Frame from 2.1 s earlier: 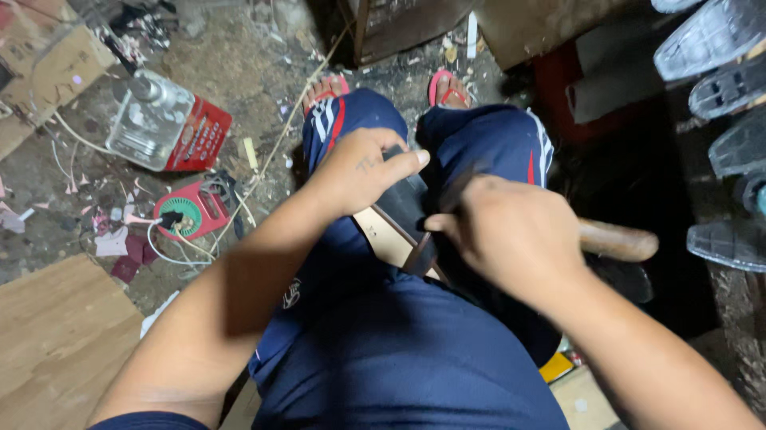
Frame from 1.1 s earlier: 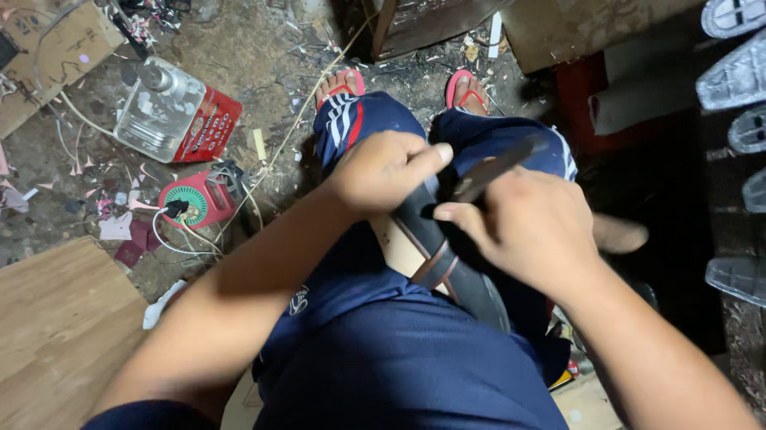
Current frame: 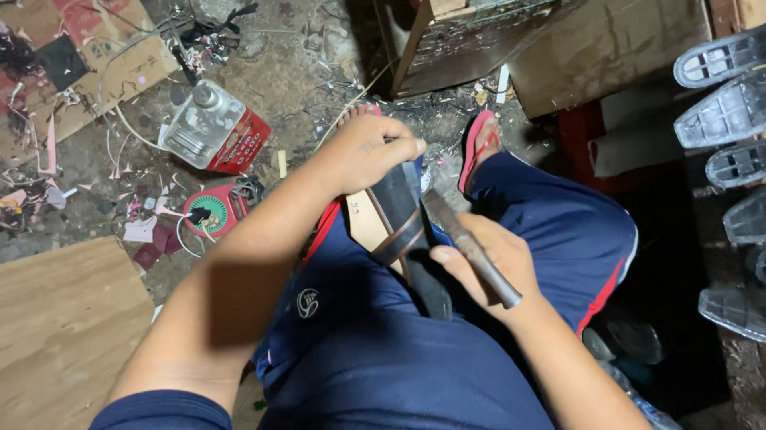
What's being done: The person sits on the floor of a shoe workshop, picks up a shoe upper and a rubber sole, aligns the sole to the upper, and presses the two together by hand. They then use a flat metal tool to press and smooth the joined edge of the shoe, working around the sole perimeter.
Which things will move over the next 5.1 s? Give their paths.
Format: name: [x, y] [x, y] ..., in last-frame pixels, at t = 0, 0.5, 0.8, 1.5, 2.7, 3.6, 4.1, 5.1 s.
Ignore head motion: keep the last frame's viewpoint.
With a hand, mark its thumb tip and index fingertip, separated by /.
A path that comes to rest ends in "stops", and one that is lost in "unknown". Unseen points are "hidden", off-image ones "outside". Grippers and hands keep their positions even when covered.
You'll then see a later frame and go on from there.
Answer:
black shoe with brown strap on a last: [399, 227] [404, 223] [401, 222] [406, 224] [406, 225] [403, 224] [377, 224] [376, 214]
flat metal hammer with wooden handle: [472, 248] [453, 207] [460, 245] [464, 212] [495, 208] [483, 174] [486, 239] [482, 233]
left hand: [424, 149]/[415, 155] [428, 124]/[406, 151] [423, 125]/[408, 152] [423, 128]/[409, 153] [432, 158]/[411, 166] [435, 155]/[403, 157] [435, 136]/[399, 141] [414, 127]/[402, 128]
right hand: [438, 254]/[449, 226] [418, 205]/[443, 209] [424, 235]/[458, 244] [436, 211]/[452, 207] [463, 218]/[475, 226] [431, 204]/[451, 200] [439, 231]/[475, 240] [430, 230]/[462, 238]

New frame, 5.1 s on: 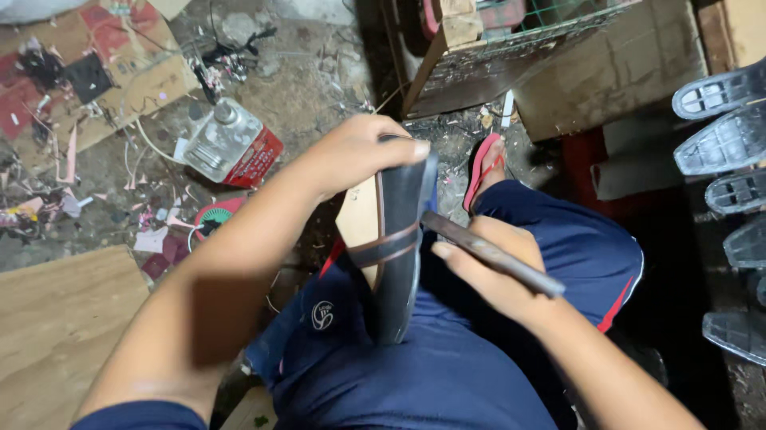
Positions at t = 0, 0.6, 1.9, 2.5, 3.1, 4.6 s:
black shoe with brown strap on a last: [389, 233] [434, 228] [445, 227] [440, 253] [420, 278] [403, 188]
flat metal hammer with wooden handle: [491, 253] [573, 339] [616, 314] [593, 357] [584, 349] [508, 235]
left hand: [428, 152]/[416, 152] [443, 272]/[477, 191] [465, 266]/[483, 196] [465, 286]/[478, 233] [446, 295]/[430, 238] [408, 216]/[385, 157]
right hand: [440, 250]/[471, 258] [505, 306]/[533, 313] [518, 287]/[577, 302] [495, 304]/[550, 313] [492, 334]/[554, 339] [458, 247]/[481, 261]

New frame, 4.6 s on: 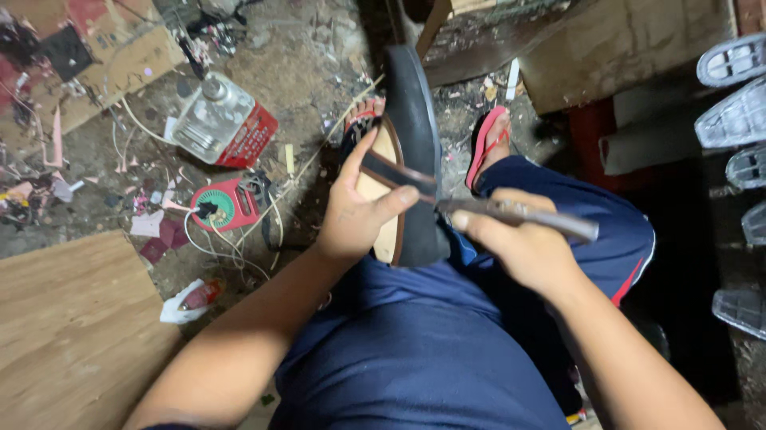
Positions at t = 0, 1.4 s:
black shoe with brown strap on a last: [405, 165] [400, 220]
flat metal hammer with wooden handle: [517, 213] [508, 181]
left hand: [411, 194]/[385, 131] [376, 89]/[402, 122]
right hand: [464, 226]/[487, 240] [452, 171]/[467, 184]

